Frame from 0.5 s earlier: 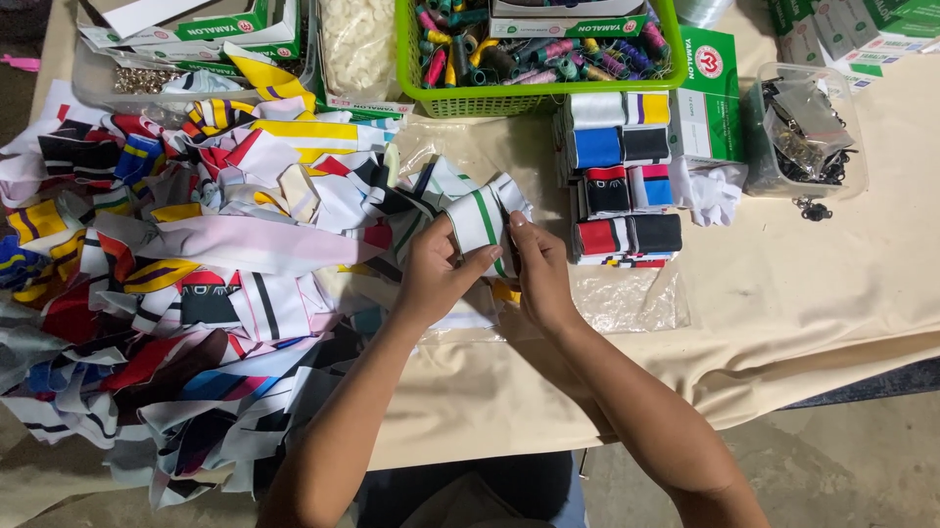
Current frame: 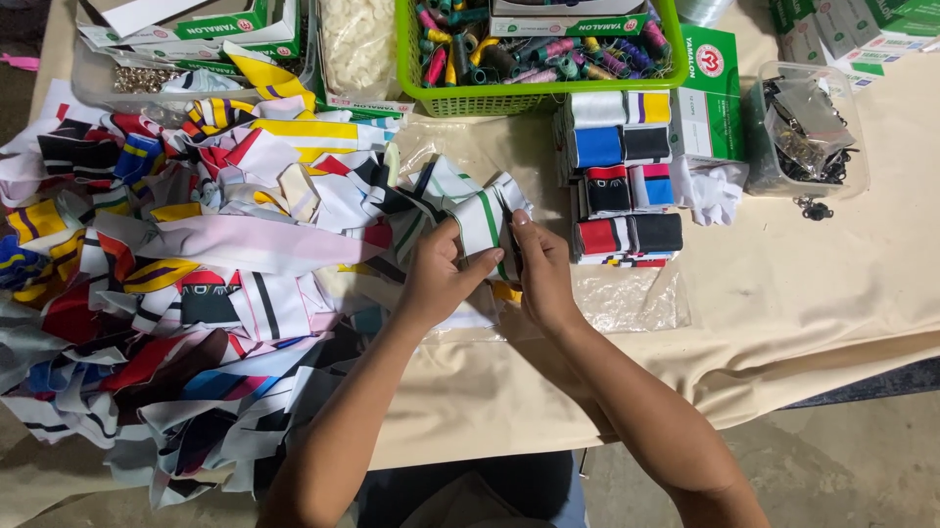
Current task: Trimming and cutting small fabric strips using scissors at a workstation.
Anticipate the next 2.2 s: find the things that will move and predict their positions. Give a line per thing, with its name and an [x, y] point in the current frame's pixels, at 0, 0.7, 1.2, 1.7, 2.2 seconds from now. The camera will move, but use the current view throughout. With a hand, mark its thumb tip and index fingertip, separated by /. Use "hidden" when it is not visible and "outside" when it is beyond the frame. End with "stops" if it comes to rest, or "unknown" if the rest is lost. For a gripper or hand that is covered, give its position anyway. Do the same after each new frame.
white fabric strip with green stripes: [482, 224] [478, 223] [489, 238] [446, 252] [463, 211]
small black thread snips: [510, 239] [513, 231] [536, 211] [502, 309] [530, 218]
left hand: [508, 252]/[499, 230] [501, 250]/[491, 222] [515, 270]/[506, 217] [380, 153]/[398, 153] [501, 214]/[486, 237]
right hand: [518, 208]/[507, 248] [523, 209]/[507, 246] [509, 212]/[512, 226] [484, 335]/[497, 335] [499, 225]/[510, 240]

